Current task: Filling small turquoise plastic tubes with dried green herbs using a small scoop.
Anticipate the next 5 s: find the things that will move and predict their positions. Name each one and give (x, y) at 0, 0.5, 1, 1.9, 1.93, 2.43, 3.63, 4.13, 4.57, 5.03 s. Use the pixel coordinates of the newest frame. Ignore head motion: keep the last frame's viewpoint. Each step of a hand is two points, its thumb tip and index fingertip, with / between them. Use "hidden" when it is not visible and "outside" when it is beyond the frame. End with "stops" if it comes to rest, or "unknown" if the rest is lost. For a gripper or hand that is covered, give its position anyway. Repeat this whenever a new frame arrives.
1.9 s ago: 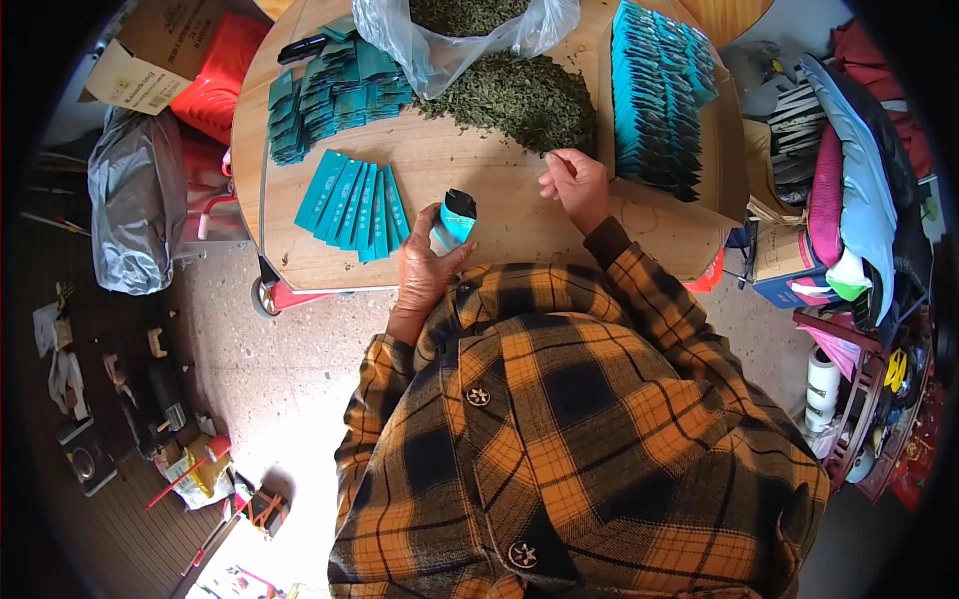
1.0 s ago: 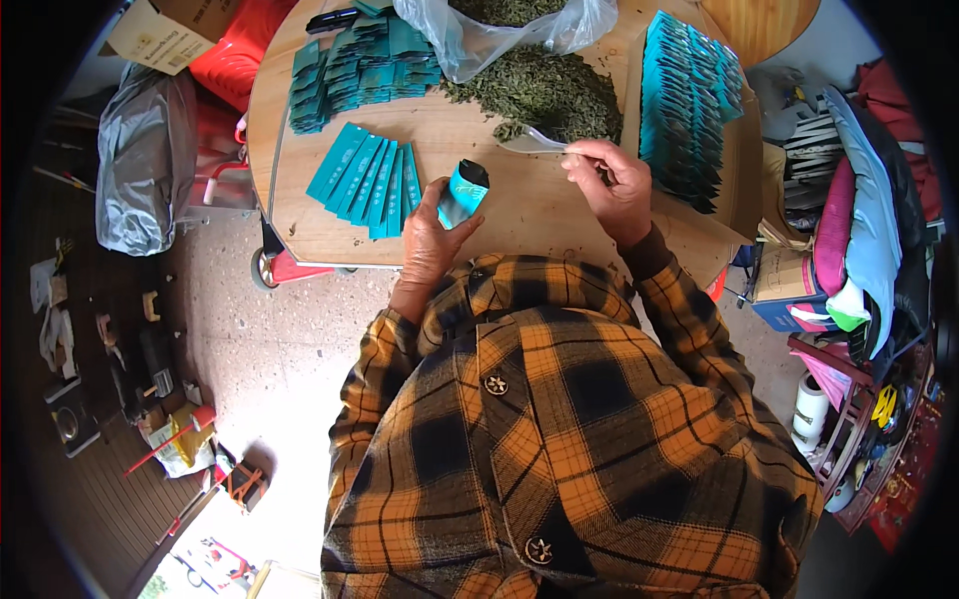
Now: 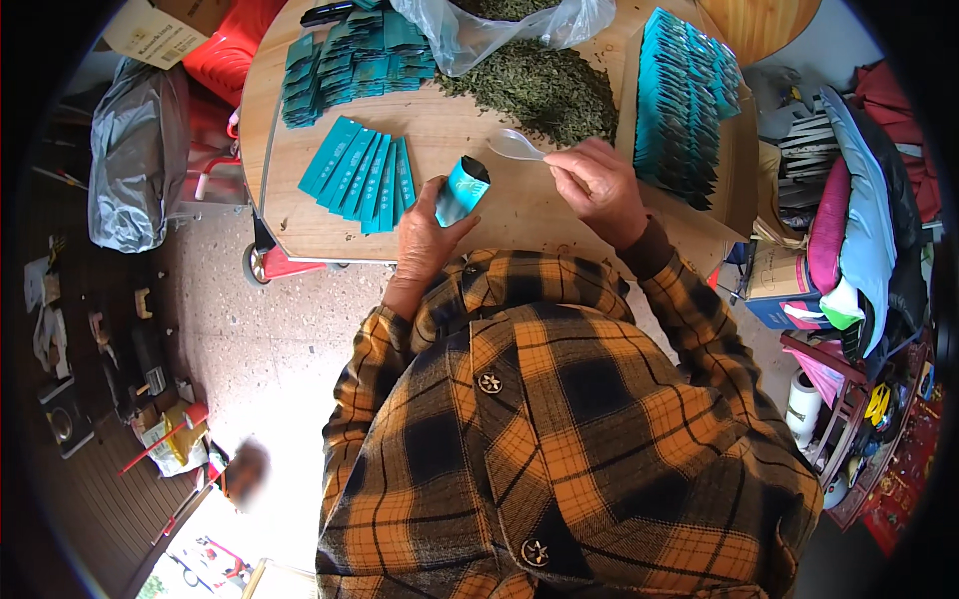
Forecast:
clear plastic spoon: (520, 147) (567, 149) (562, 149) (508, 168) (509, 167) (505, 166) (543, 140) (512, 162) (511, 153) (534, 163)
right hand: (559, 174)/(552, 165) (569, 159)/(572, 158) (578, 157)/(574, 151) (544, 195)/(532, 189) (545, 196)/(532, 191) (547, 201)/(532, 193) (566, 157)/(561, 146) (547, 188)/(537, 181) (553, 184)/(541, 175) (551, 160)/(545, 162)

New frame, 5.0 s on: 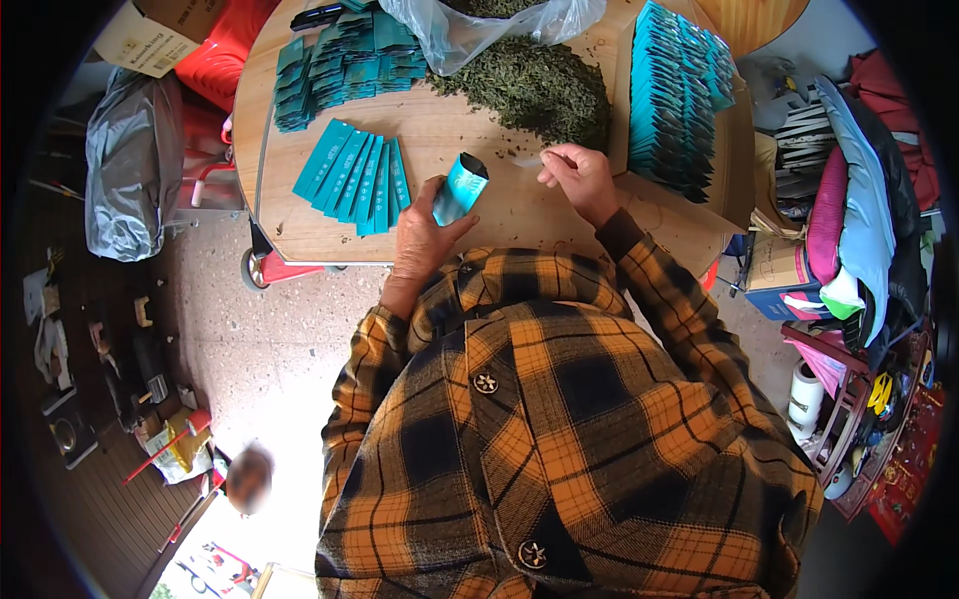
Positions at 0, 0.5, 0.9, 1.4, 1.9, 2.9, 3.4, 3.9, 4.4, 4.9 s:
clear plastic spoon: (529, 160) (524, 126) (509, 152) (503, 157) (518, 170) (528, 128) (501, 153) (495, 152) (539, 153) (537, 132)
right hand: (546, 156)/(540, 159) (544, 140)/(543, 132) (554, 170)/(545, 161) (544, 184)/(531, 178) (545, 172)/(540, 169) (553, 143)/(549, 132) (543, 178)/(534, 172) (545, 180)/(532, 172) (551, 148)/(551, 150) (558, 144)/(556, 135)

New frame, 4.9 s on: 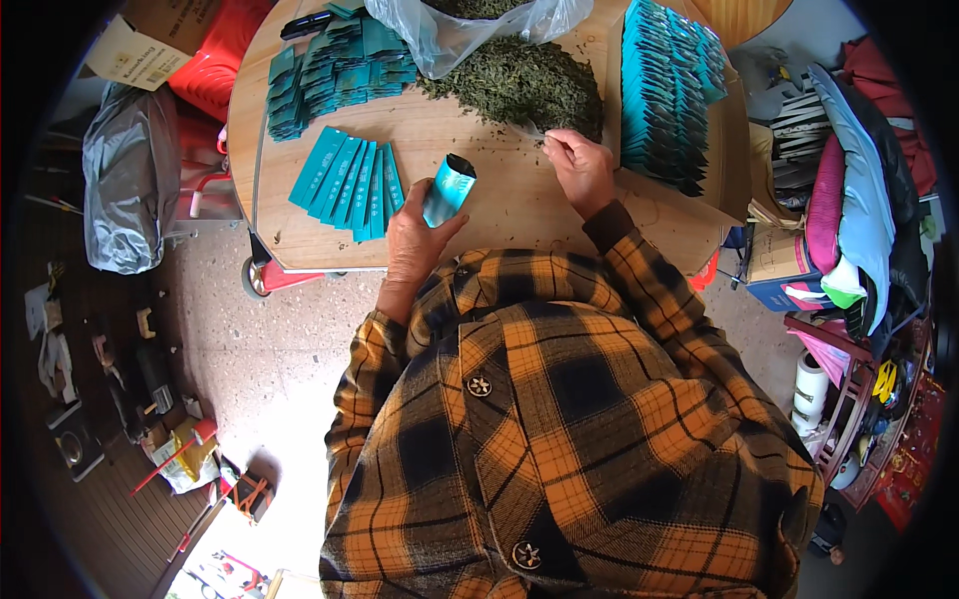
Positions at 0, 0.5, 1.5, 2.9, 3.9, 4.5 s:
clear plastic spoon: (530, 132) (500, 149) (492, 146) (478, 148) stops
right hand: (552, 143)/(549, 134) (546, 169)/(539, 160) (550, 165)/(540, 155) (534, 177)/(523, 170) (525, 170)/(516, 157) (526, 170)/(519, 146)

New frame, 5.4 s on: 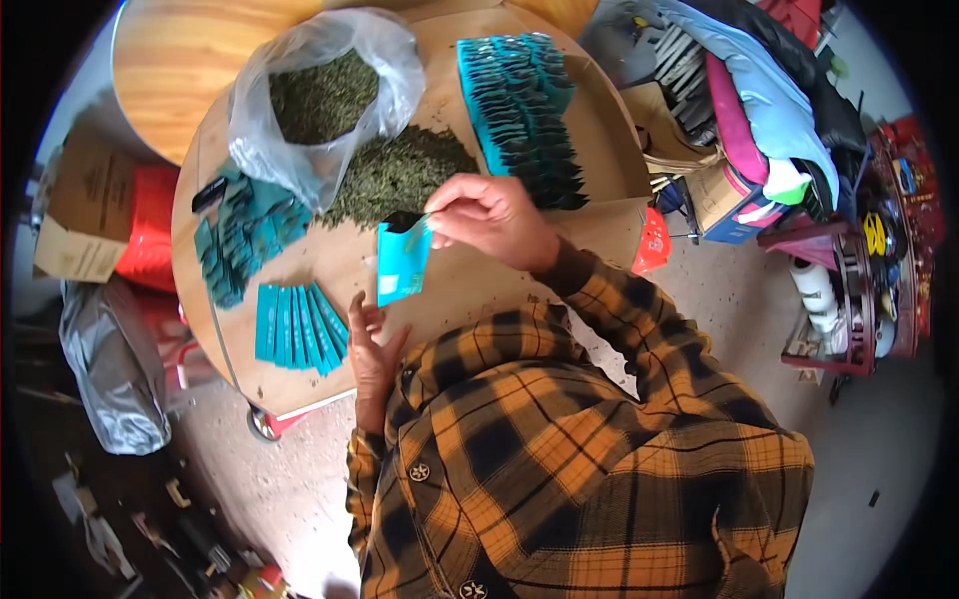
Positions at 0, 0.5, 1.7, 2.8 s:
turquoise foil pouch: (402, 258) (609, 79) (559, 102) (558, 106)
left hand: (405, 328)/(361, 291) (400, 324)/(388, 313) (396, 324)/(389, 316) unknown
right hand: (437, 222)/(430, 215) (660, 75)/(658, 67) (577, 101)/(573, 98) (571, 111)/(571, 103)

